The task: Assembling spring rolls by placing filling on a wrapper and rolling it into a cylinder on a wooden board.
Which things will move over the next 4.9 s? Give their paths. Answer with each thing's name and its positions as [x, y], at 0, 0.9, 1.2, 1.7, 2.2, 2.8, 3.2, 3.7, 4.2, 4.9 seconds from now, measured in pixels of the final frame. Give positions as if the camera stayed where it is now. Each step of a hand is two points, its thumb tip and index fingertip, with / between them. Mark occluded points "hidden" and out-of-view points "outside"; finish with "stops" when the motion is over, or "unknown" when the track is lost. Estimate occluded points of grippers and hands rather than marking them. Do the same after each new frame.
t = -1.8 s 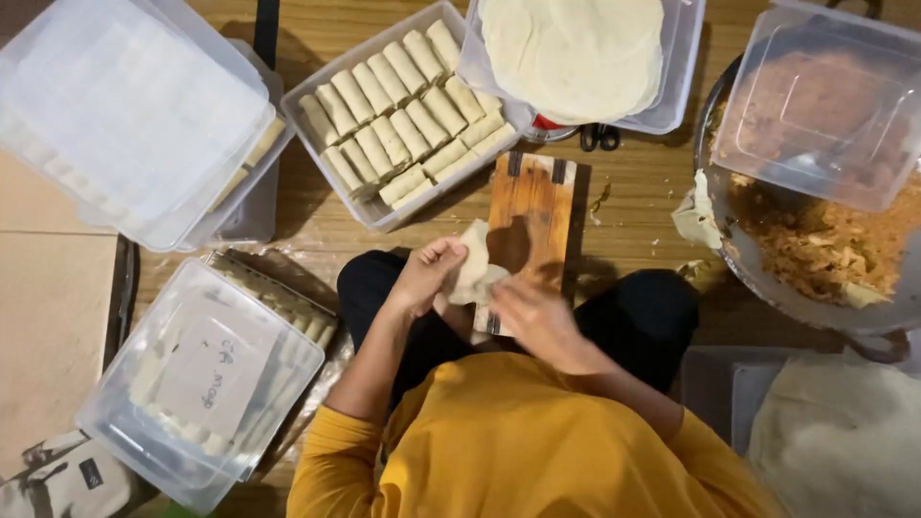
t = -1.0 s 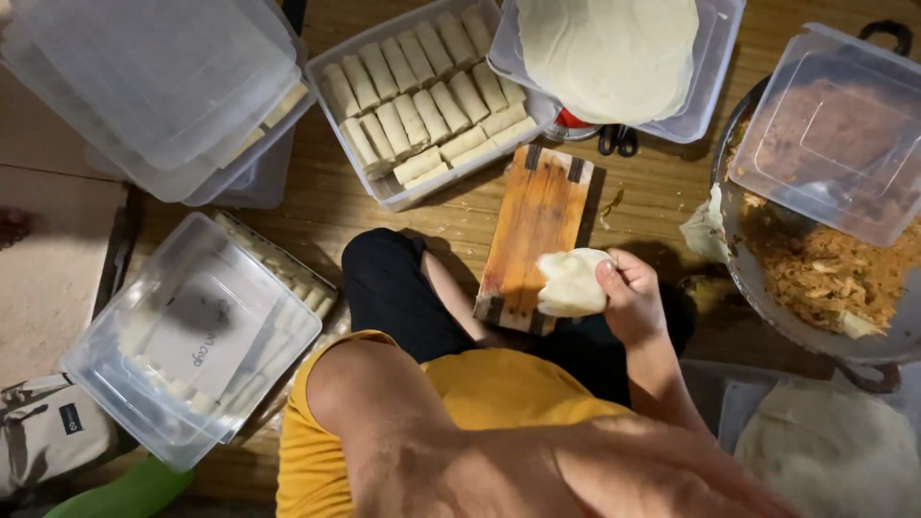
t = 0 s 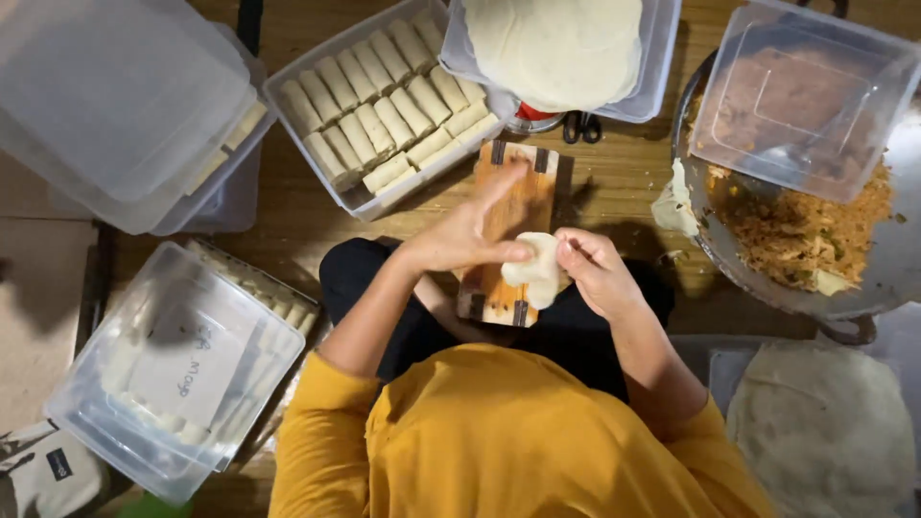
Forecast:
pale round wrapper (made into a spring roll): [534, 268] [528, 242] [531, 198] [517, 202] [514, 222] stops
portion of orange shredded filling: hidden hidden hidden hidden hidden hidden hidden [761, 236] [786, 242] [507, 237]
left hand: [528, 258]/[527, 167] [491, 227]/[499, 218] [499, 179]/[513, 173] [481, 232]/[495, 219] [483, 261]/[491, 237] [500, 269]/[495, 229] [502, 268]/[497, 228] [499, 269]/[493, 230] [499, 270]/[492, 232] [487, 256]/[483, 240]
right hand: [557, 243]/[558, 266] [572, 244]/[565, 236] [580, 197]/[568, 186] [553, 238]/[544, 226] [544, 264]/[537, 249] [781, 262]/[794, 261] [755, 257]/[756, 260] [766, 241]/[763, 241] [804, 246]/[805, 255] [517, 246]/[503, 230]

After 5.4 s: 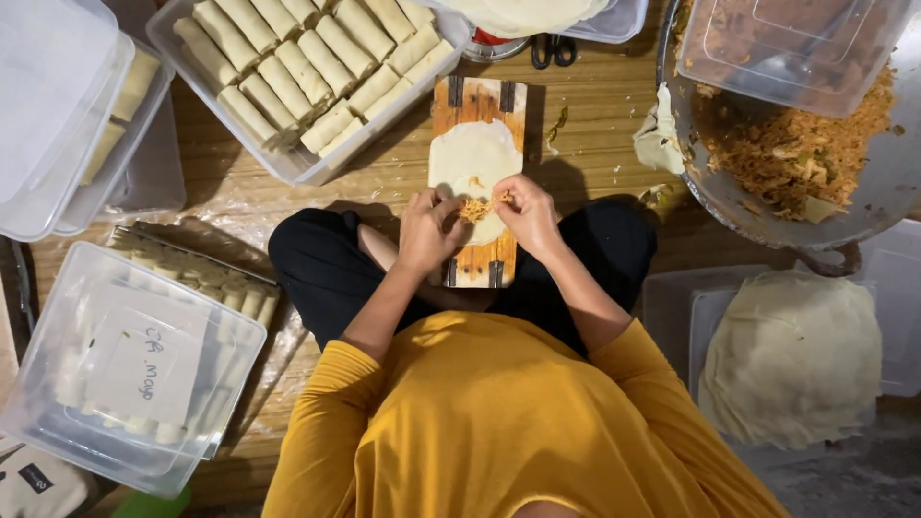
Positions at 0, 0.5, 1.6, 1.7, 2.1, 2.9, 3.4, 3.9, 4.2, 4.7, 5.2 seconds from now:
left hand: [464, 224]/[464, 208] [458, 211]/[456, 204] [456, 209]/[451, 212] [453, 210]/[450, 207] [441, 233]/[446, 200] [456, 233]/[463, 201] [461, 232]/[465, 211] [463, 245]/[465, 246] [464, 241]/[466, 240] [456, 224]/[458, 219] [460, 205]/[456, 206]
right hand: [497, 208]/[495, 190] [732, 187]/[755, 161] [488, 218]/[490, 220] [488, 213]/[493, 213] [469, 229]/[465, 183] [468, 233]/[469, 204] [473, 228]/[471, 212] [490, 226]/[489, 222] [486, 250]/[485, 231] [492, 219]/[487, 214] [487, 213]/[494, 201]

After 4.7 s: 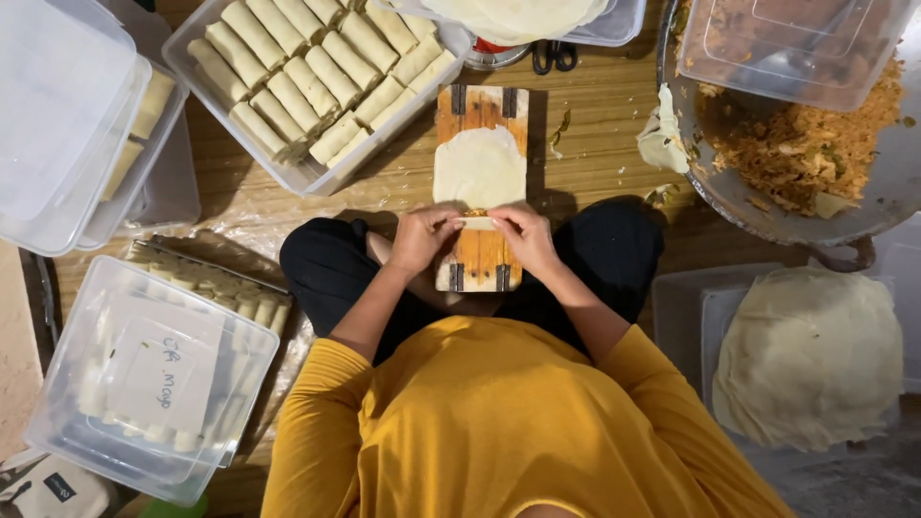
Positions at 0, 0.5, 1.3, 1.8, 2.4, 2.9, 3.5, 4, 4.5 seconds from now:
left hand: [458, 227]/[459, 222] [462, 209]/[458, 210] [498, 245]/[500, 218] [476, 244]/[484, 204] [490, 242]/[490, 208] [493, 208]/[487, 192] [491, 190]/[484, 186] stops
right hand: [494, 222]/[489, 217] [490, 216]/[497, 204] [503, 262]/[508, 248] [485, 270]/[514, 231] [487, 276]/[513, 236] [491, 274]/[514, 236] [519, 270]/[530, 232] [496, 240]/[495, 228] [502, 185]/[501, 187]

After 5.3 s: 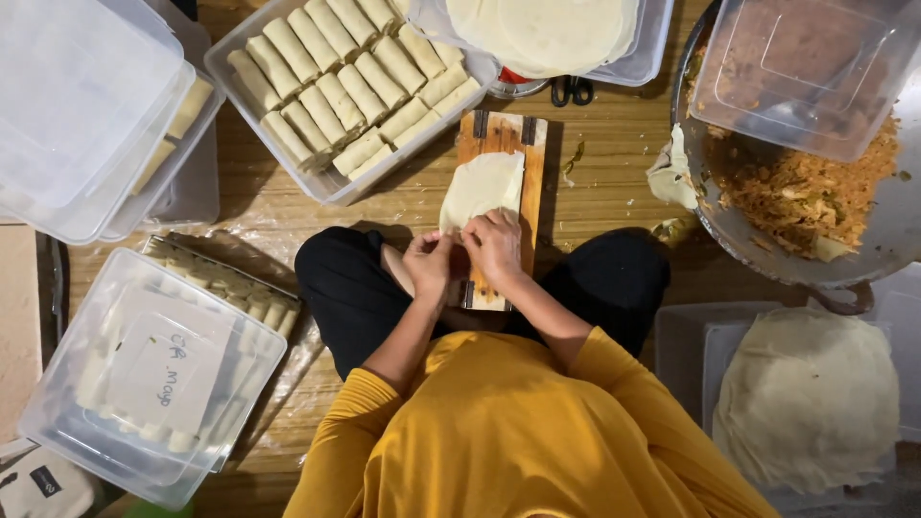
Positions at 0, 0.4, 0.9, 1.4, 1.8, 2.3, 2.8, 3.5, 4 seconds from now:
pale round wrapper (made into a spring roll): [482, 197] [492, 198] [492, 200] [492, 199] [492, 202] [492, 203] [499, 208] stops
left hand: [453, 232]/[445, 235] [487, 240]/[488, 235] [494, 250]/[497, 232] [504, 256]/[502, 233] [488, 247]/[485, 243] [494, 250]/[496, 235] [495, 258]/[496, 238] [489, 231]/[487, 225] [489, 226]/[489, 223]
right hand: [463, 234]/[466, 235] [470, 202]/[482, 187] [483, 205]/[487, 188] [488, 203]/[494, 199] [491, 197]/[494, 199] [491, 199]/[497, 195] [512, 249]/[518, 238] [513, 237]/[511, 231] [532, 197]/[532, 194]

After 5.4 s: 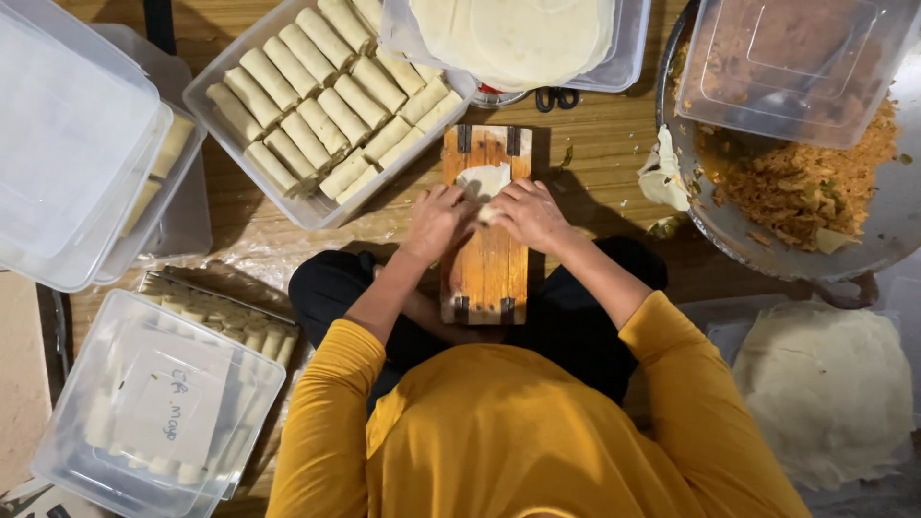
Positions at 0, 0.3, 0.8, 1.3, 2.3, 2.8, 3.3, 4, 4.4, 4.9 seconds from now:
pale round wrapper (made into a spring roll): [485, 197] [486, 193] [485, 178] [485, 150] [473, 249] [455, 267] [424, 255] outside outside outside
left hand: [475, 228]/[472, 211] [471, 200]/[462, 194] [471, 197]/[472, 172] [461, 155]/[471, 141] [463, 264]/[461, 216] [461, 248]/[449, 243] [442, 242]/[429, 231] outside outside [469, 100]/[469, 48]
right hand: [495, 222]/[496, 208] [500, 207]/[503, 195] [497, 195]/[501, 173] [485, 171]/[490, 146] [469, 276]/[486, 226] [464, 259]/[466, 244] [437, 255]/[437, 226] [461, 234]/[462, 211] [469, 237]/[467, 222] outside/[495, 1]

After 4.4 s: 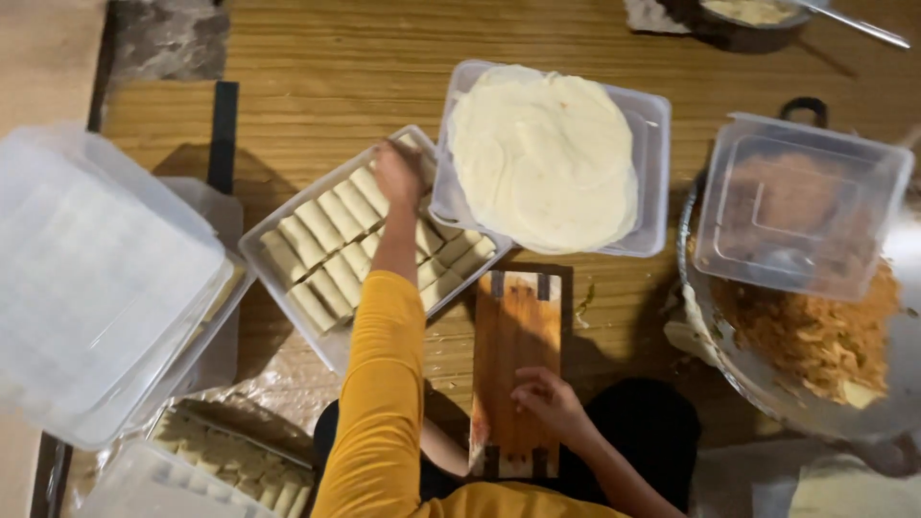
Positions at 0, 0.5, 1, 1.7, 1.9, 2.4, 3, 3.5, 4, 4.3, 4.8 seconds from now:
pale round wrapper (made into a spring roll): [413, 157] [406, 176] stops
pale round wrapper: hidden [565, 178] [565, 178] [565, 178] [563, 179] [562, 177] [564, 170] [557, 148] [616, 123] [686, 133] [745, 273]
left hand: [416, 152]/[394, 148] [546, 286]/[552, 246] [534, 264]/[546, 249] [536, 268]/[547, 251] [535, 267]/[546, 250] [535, 269]/[546, 250] [534, 271]/[546, 252] [536, 270]/[547, 253] [532, 273]/[545, 253] [535, 271]/[547, 253] [692, 372]/[687, 324]
right hand: [522, 396]/[519, 378] [560, 191]/[563, 194] [539, 191]/[552, 174] [545, 185]/[555, 177] [550, 168]/[555, 173] [546, 173]/[552, 173] [545, 166]/[547, 163] [559, 124]/[570, 131] [664, 97]/[678, 105] [766, 97]/[772, 107] [823, 245]/[824, 235]

